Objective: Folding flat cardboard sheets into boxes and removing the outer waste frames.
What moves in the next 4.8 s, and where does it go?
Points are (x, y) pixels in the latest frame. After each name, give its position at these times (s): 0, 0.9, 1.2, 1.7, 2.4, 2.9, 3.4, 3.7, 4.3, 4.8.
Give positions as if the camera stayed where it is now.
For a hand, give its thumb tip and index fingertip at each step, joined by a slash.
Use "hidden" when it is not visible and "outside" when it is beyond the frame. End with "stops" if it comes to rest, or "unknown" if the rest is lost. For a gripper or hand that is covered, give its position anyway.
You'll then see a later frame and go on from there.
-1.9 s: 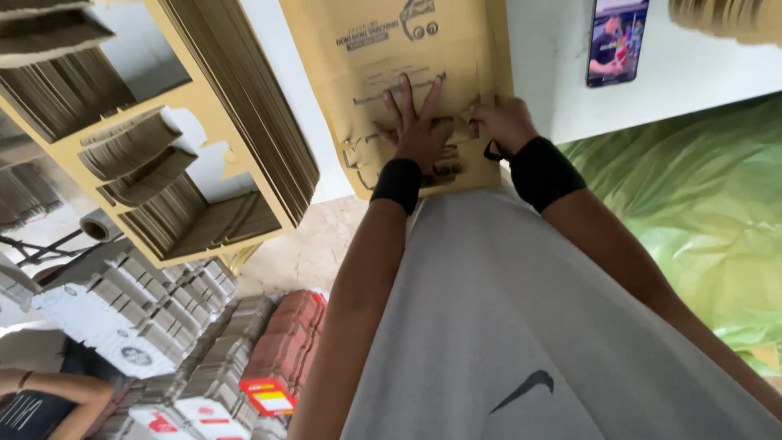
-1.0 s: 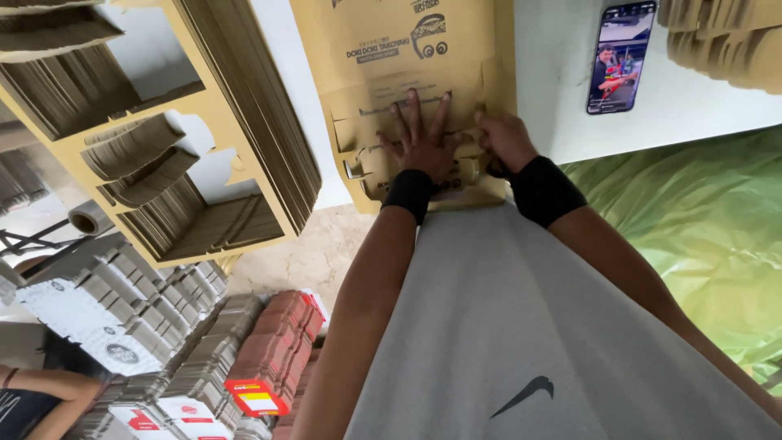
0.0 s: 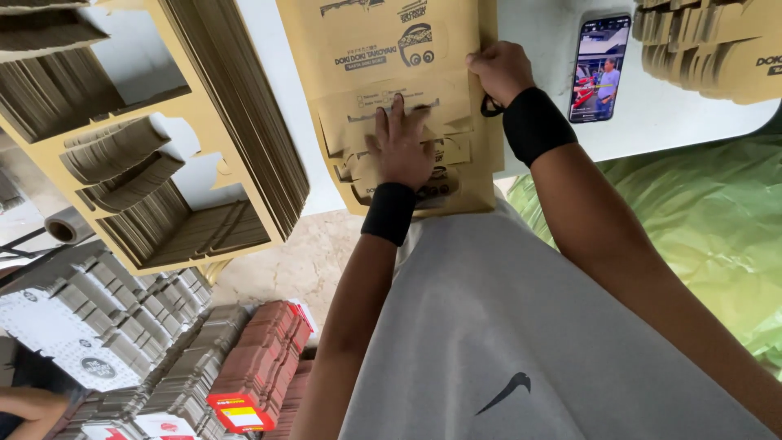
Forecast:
printed cardboard sheet with waste frame: (393, 49) (382, 50) (380, 43) (371, 49) (383, 49) (391, 50) (372, 73) (370, 65) (371, 94) (408, 74)
die-cut printed cardboard box blank: (397, 147) (382, 145) (384, 134) (382, 143) (387, 141) (394, 148) (400, 167) (396, 167) (445, 235) (561, 196)
left hand: (427, 145)/(424, 107) (450, 89)/(387, 27) (441, 94)/(365, 32) (412, 90)/(318, 71) (401, 97)/(317, 68) (420, 224)/(414, 201) (409, 211)/(405, 204) (408, 204)/(403, 196) (372, 125)/(365, 130) (342, 33)/(335, 41)
right hand: (469, 59)/(482, 76) (443, 47)/(446, 47) (447, 46)/(448, 61) (415, 61)/(419, 52) (461, 106)/(470, 112) (467, 159)/(476, 152) (445, 201)/(443, 196) (417, 189)/(423, 181) (480, 241)/(484, 237) (610, 235)/(606, 226)

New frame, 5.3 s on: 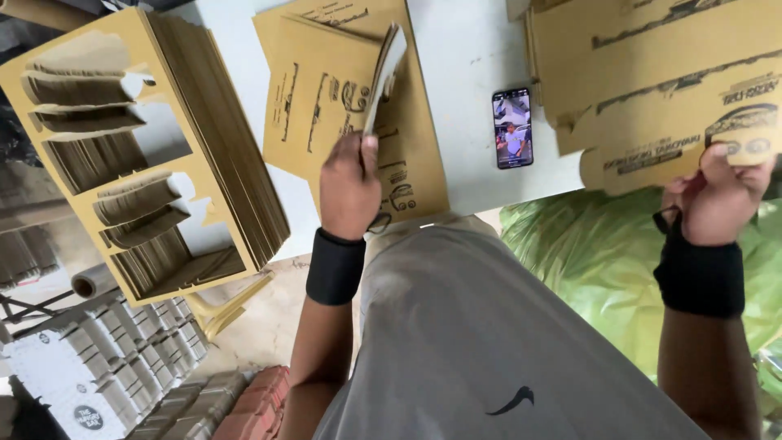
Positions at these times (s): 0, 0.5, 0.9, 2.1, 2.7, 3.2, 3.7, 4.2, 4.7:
printed cardboard sheet with waste frame: (342, 98) (347, 100) (350, 95) (365, 227) (348, 190) (362, 161) (372, 156) (378, 155) (366, 157)
die-cut printed cardboard box blank: (660, 92) (646, 55) (647, 60) (606, 94) stops
left hand: (369, 138)/(370, 145) (392, 160)/(392, 150) (383, 156)/(382, 144) unknown
right hand: (706, 149)/(732, 138) (688, 109)/(684, 100) (717, 77)/(697, 98) (446, 187)/(451, 165) (441, 164)/(445, 161) (430, 177)/(436, 187) (437, 175)/(444, 175) (437, 173)/(456, 169) (337, 223)/(348, 228)

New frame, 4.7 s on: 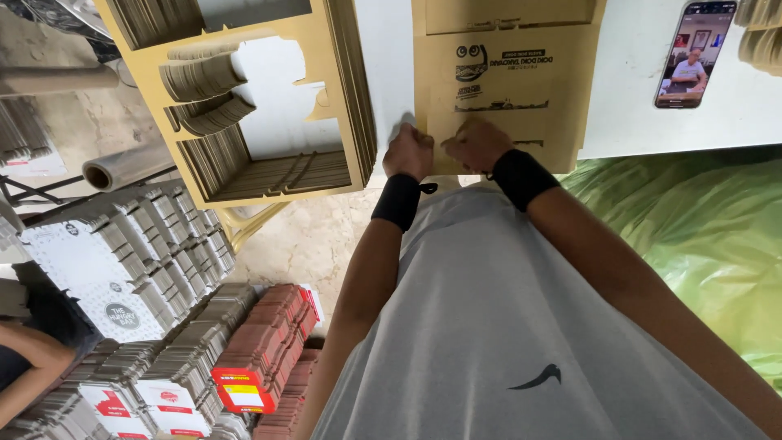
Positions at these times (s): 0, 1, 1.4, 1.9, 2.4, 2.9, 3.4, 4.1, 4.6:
left hand: (429, 139)/(419, 139) (436, 145)/(424, 145) (420, 153)/(426, 148) (419, 170)/(435, 164) (425, 172)/(445, 177) (440, 164)/(438, 170) (441, 181)/(437, 181) (539, 157)/(570, 93) (536, 153)/(569, 86)
right hand: (452, 149)/(465, 157) (433, 144)/(456, 155) (429, 138)/(452, 147) (479, 156)/(504, 169) (486, 161)/(501, 170) (487, 154)/(500, 162) (574, 159)/(573, 169) (568, 162)/(557, 177) (569, 167)/(551, 184)

